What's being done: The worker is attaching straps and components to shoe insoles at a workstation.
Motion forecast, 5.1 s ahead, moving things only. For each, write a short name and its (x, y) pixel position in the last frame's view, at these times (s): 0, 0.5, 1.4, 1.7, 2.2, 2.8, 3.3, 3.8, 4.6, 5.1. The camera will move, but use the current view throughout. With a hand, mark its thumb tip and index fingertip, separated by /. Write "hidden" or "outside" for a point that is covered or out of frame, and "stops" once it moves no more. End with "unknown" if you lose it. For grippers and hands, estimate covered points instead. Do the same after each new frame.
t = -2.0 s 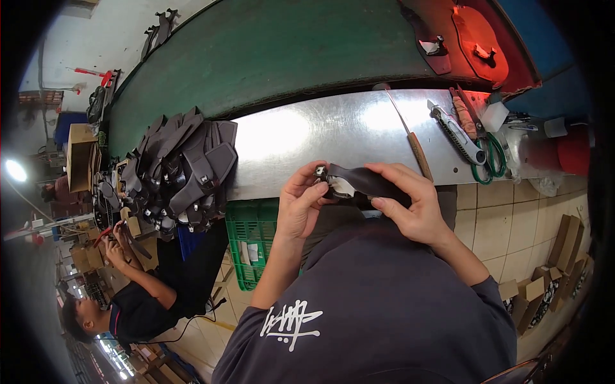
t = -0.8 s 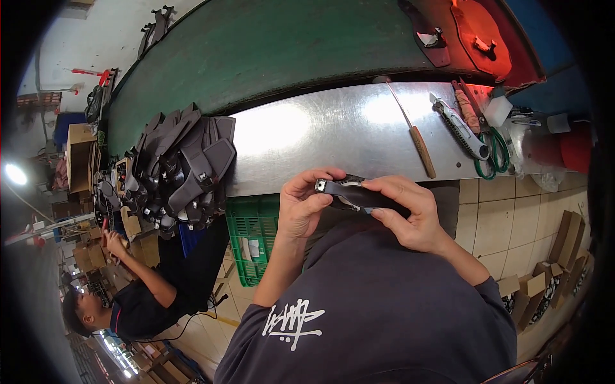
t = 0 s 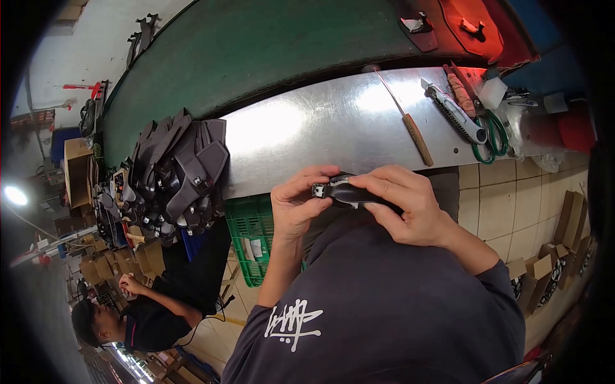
black shoe heel: (329, 189) (333, 192) (342, 189) (342, 189) (340, 190) (340, 187) (336, 192) (337, 196) (341, 200) (335, 199)
left hand: (330, 204)/(327, 180) (326, 204)/(330, 180) (329, 196)/(341, 170) (328, 196)/(339, 170) (336, 201)/(342, 173) (335, 199)/(344, 170) (327, 175)/(338, 157) (330, 173)/(345, 176) (347, 191)/(351, 187) (346, 187)/(350, 183)
right hand: (376, 205)/(359, 180) (368, 212)/(356, 184) (369, 202)/(361, 193) (368, 204)/(361, 197) (370, 210)/(361, 205) (364, 218)/(362, 204) (363, 203)/(360, 185) (361, 198)/(370, 192) (364, 201)/(373, 192) (363, 190)/(365, 187)

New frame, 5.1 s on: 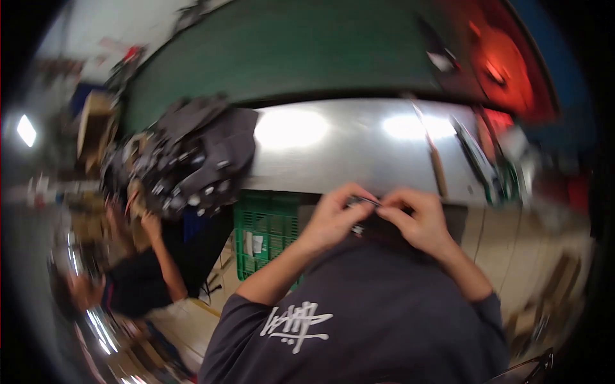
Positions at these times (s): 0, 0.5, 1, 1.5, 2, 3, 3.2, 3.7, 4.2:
dark grey shoe sole: (375, 217) (356, 153) (371, 153) (395, 143) (384, 136) (415, 145) (344, 100) (350, 108) (384, 139)
black shoe heel: (357, 211) (318, 188) (327, 193) (346, 197) (328, 182) (343, 180) (348, 190) (348, 192) (354, 183)
wooden-handled knife: (434, 158) (434, 158) (390, 184) (372, 191) (356, 198) (349, 214) (365, 189) (357, 194) (381, 172)
left hand: (370, 203)/(373, 200) (315, 175)/(323, 165) (326, 173)/(337, 169) (347, 168)/(356, 174) (304, 146)/(332, 161) (307, 140)/(348, 157) (332, 142)/(350, 155) (314, 145)/(354, 165) (337, 151)/(369, 165)
right hand: (385, 209)/(387, 207) (432, 142)/(435, 118) (399, 191)/(387, 171) (382, 203)/(378, 182) (355, 205)/(356, 170) (360, 226)/(363, 224) (373, 209)/(377, 207) (371, 204)/(375, 204) (373, 204)/(377, 180)

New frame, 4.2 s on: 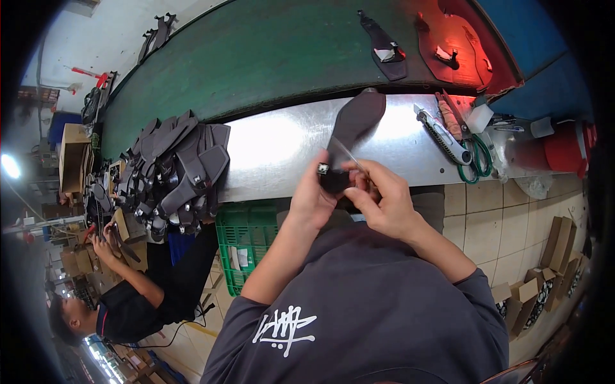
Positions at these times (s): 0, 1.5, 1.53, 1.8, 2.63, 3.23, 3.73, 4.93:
dark grey shoe sole: (352, 130) (148, 146) (149, 144) (131, 176) (133, 161) (133, 161) (133, 161) hidden
wooden-handled knife: (352, 158) hidden hidden (420, 140) stops
dark grey shoe sole: (384, 48) (384, 48) (384, 48) (384, 47) (317, 121) (388, 142) (383, 164) (367, 194)
black shoe heel: (388, 54) (388, 54) (388, 54) (392, 56) (327, 134) (356, 181) (332, 175) (331, 188)
left hand: (308, 148)/(341, 157) (149, 170)/(136, 166) (154, 162)/(140, 159) (129, 192)/(121, 187) (325, 163)/(313, 126) (349, 191)/(350, 174) (323, 176)/(330, 159) (325, 193)/(326, 170)
right hand: (349, 193)/(349, 168) (405, 106)/(404, 89) (411, 98)/(411, 78) (397, 65)/(401, 38) (341, 143)/(336, 115) (395, 131)/(378, 128) (381, 188)/(387, 159) (369, 213)/(364, 177)

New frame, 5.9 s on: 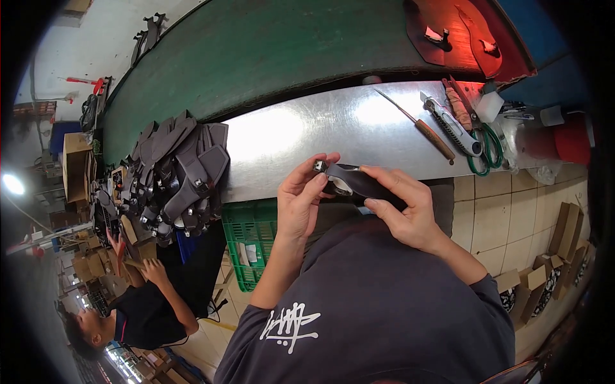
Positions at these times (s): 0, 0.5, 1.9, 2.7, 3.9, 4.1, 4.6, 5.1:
dark grey shoe sole: (367, 186) (366, 189) (357, 202) (369, 197) (366, 196) (365, 193) (359, 196) (365, 204)
black shoe heel: (331, 181) (333, 186) (335, 194) (346, 192) (342, 185) (339, 184) (345, 192) (347, 198)
left hand: (322, 178)/(323, 154) (327, 185)/(327, 162) (328, 208)/(330, 183) (332, 196)/(344, 173) (340, 192)/(345, 169) (336, 188)/(346, 165) (337, 181)/(353, 173) (352, 193)/(358, 187)
right hand: (372, 202)/(368, 168) (372, 206)/(365, 173) (370, 213)/(360, 187) (372, 203)/(366, 187) (365, 212)/(366, 201) (365, 213)/(366, 201) (372, 199)/(380, 193) (372, 203)/(378, 196)

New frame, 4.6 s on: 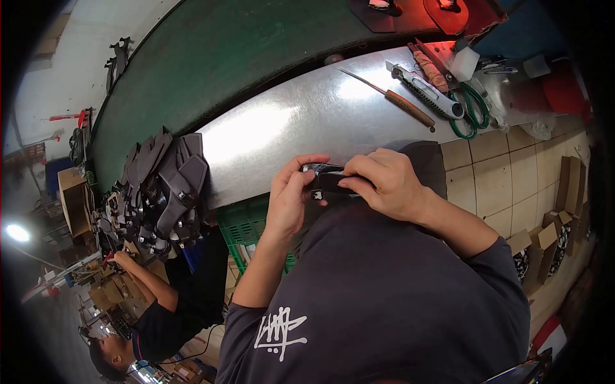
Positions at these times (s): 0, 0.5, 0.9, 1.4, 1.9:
dark grey shoe sole: (334, 182) (342, 189) (356, 190) (353, 193) (384, 188)
black shoe heel: (318, 180) (322, 187) (333, 182) (338, 179) hidden
left hand: (309, 171)/(325, 159) (327, 180)/(334, 173) (336, 171)/(341, 166) (362, 184)/(359, 177) (382, 176)/(378, 169)
right hand: (347, 183)/(354, 176) (349, 187)/(354, 179) (360, 180)/(360, 172) (357, 189)/(358, 179) (387, 180)/(389, 168)

